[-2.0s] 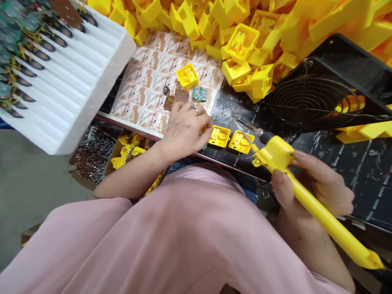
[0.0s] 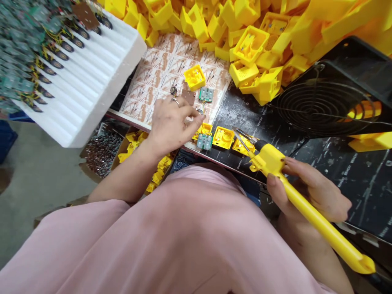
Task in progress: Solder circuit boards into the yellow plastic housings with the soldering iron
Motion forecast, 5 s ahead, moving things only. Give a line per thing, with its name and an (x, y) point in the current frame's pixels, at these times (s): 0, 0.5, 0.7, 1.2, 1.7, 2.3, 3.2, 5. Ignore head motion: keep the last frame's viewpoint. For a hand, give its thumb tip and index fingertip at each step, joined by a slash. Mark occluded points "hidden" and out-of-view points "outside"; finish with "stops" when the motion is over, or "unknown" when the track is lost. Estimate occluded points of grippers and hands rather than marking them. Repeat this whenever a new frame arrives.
yellow soldering iron: (288, 186) (284, 181) (275, 165) (238, 127) (223, 122) (238, 139) (292, 202) (297, 182)
left hand: (200, 116)/(194, 117) (201, 122)/(201, 125) (199, 125)/(200, 120) (199, 125)/(206, 117) (197, 126)/(207, 117) (211, 134)/(214, 131) (207, 136)/(204, 139) (208, 139)/(204, 140)
right hand: (265, 171)/(291, 155) (261, 188)/(289, 154) (245, 163)/(272, 129) (211, 143)/(217, 125) (208, 127)/(205, 116) (222, 137)/(224, 127) (264, 189)/(288, 165) (260, 176)/(271, 155)

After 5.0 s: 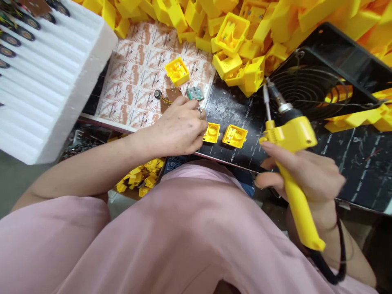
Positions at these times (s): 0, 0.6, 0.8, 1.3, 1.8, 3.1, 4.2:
yellow soldering iron: (289, 167) (258, 115) (264, 112) (237, 111) (305, 165) (278, 166) (264, 173)
yellow plastic housing: (235, 136) (232, 125) (234, 121) (212, 122) stops
small wired circuit board: (195, 94) (191, 102) (190, 103) (186, 110) hidden hidden hidden
left hand: (199, 135)/(196, 137) (197, 104)/(199, 108) (198, 106)/(194, 109) (195, 97)/(197, 100) (202, 117)/(206, 118) (204, 113)/(201, 117) (202, 120)/(199, 126)
right hand: (254, 166)/(263, 145) (235, 138)/(237, 120) (234, 133)/(238, 114) (215, 135)/(215, 119) (296, 163)/(311, 122) (253, 154)/(264, 153) (239, 162)/(250, 167)

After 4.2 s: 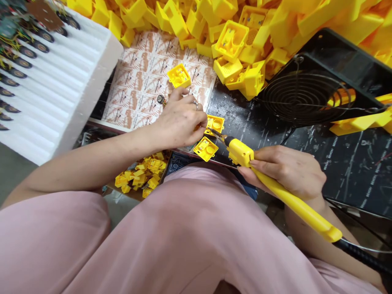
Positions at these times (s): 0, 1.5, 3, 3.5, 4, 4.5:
yellow soldering iron: (265, 178) (232, 109) (232, 94) (236, 94) (252, 116) (305, 174)
yellow plastic housing: (214, 125) (212, 125) (217, 145) stops
yellow plastic housing: (179, 77) (184, 74) (218, 114) (221, 112) (222, 122) (222, 122)
left hand: (203, 124)/(200, 129) (187, 80)/(190, 73) unknown
right hand: (239, 166)/(251, 172) (219, 136)/(216, 123) (216, 123)/(213, 105) (218, 121)/(217, 101) (229, 130)/(229, 120) (275, 163)/(304, 140)

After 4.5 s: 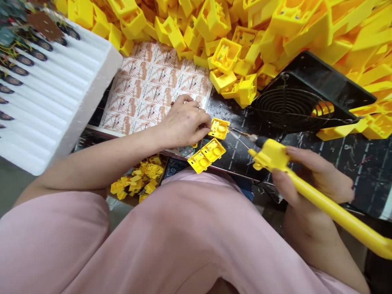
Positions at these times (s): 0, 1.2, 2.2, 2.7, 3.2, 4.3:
yellow soldering iron: (294, 178) (284, 172) (289, 169) (290, 165) (291, 151) (232, 102)
yellow plastic housing: (219, 128) (219, 128) (219, 128) (218, 128) (204, 107) (160, 116)
left hand: (205, 126)/(203, 130) (207, 123)/(204, 128) (210, 120)/(208, 123) (210, 119)/(213, 115) (196, 117)/(205, 97) (186, 108)/(192, 103)
right hand: (267, 168)/(292, 147) (255, 160)/(267, 151) (254, 155)/(266, 159) (266, 165)/(298, 141) (253, 155)/(262, 137) (219, 119)/(213, 107)

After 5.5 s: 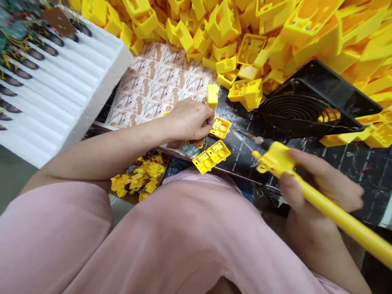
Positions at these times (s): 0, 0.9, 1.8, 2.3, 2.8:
yellow soldering iron: hidden (285, 181) (272, 171) (279, 174) (290, 171)
left hand: (205, 125)/(205, 127) (208, 126)/(205, 127) (211, 119)/(209, 122) stops

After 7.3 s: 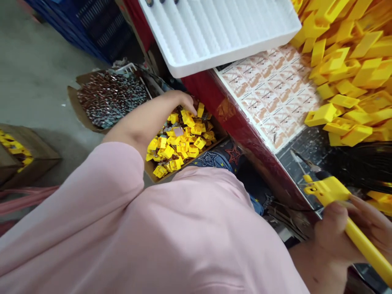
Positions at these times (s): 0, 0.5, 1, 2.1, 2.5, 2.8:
yellow soldering iron: (346, 219) (352, 207) (373, 224) (374, 206) (327, 171) (345, 174)
yellow plastic housing: hidden hidden hidden (302, 139) (290, 139) (292, 143)
yellow plastic housing: hidden hidden hidden (294, 165) (294, 167) (303, 167)
left hand: (195, 114)/(199, 109) (203, 137)/(202, 134) unknown
right hand: (327, 206)/(353, 198) (336, 194)/(354, 186) (355, 207)/(382, 205) (345, 192)/(354, 187) (293, 174)/(313, 164) (299, 175)/(324, 166)

